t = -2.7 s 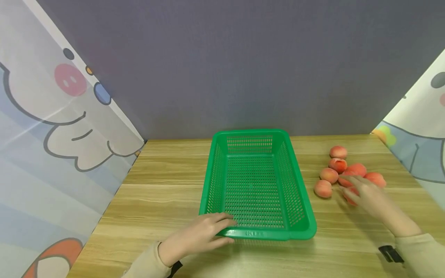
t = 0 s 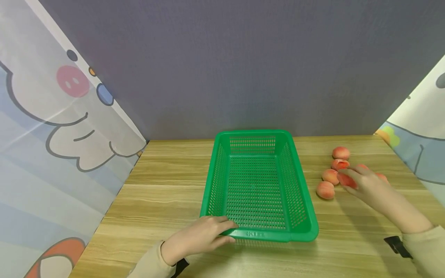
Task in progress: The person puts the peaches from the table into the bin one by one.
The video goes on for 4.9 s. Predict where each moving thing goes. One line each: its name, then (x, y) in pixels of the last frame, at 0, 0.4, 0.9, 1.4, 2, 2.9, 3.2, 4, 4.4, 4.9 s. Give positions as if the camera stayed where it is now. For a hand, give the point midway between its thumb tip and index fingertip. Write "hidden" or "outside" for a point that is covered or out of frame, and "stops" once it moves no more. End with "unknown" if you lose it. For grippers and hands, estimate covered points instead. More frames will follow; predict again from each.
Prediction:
red peach: (348, 180) (337, 167) (310, 154) (283, 144) (252, 141) (235, 149) (234, 153) stops
right hand: (347, 177) (334, 169) (308, 156) (282, 146) (250, 143) (232, 151) (231, 157) (228, 157) stops

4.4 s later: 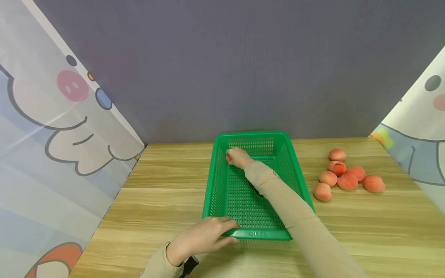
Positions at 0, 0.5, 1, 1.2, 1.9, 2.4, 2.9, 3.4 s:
right hand: (226, 160) (225, 161) (224, 158) (222, 157) (221, 155) (222, 162) (238, 160) (262, 155)

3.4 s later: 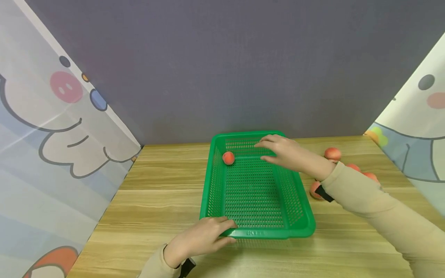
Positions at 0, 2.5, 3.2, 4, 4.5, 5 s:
pale pink peach: (318, 191) (318, 191) (318, 191) (318, 191) (318, 189) (321, 177)
right hand: (259, 155) (339, 187) (350, 177) (322, 188) (358, 172) unknown

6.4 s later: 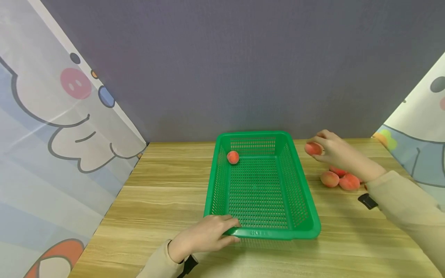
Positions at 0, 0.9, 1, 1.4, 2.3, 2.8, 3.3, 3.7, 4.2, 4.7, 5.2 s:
pale pink peach: (314, 148) (284, 139) (281, 138) (270, 137) (255, 143) (254, 149) (254, 153) (254, 156) stops
right hand: (316, 150) (284, 141) (281, 140) (270, 139) (253, 145) (253, 150) (252, 154) (252, 156) stops

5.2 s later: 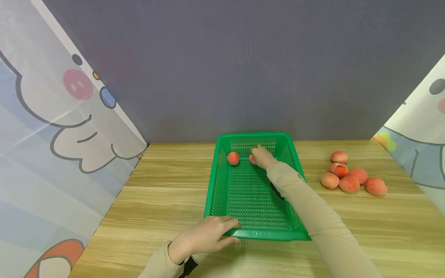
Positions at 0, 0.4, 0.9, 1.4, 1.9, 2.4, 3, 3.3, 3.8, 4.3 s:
right hand: (252, 159) (251, 155) (246, 157) (244, 158) (246, 157) (257, 152) (275, 148) (288, 146) (303, 148) (315, 155)

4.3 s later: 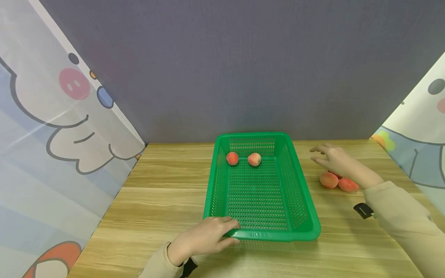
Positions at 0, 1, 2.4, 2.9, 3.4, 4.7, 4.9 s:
orange-pink peach: (329, 180) (329, 180) hidden hidden hidden (319, 155) (315, 152)

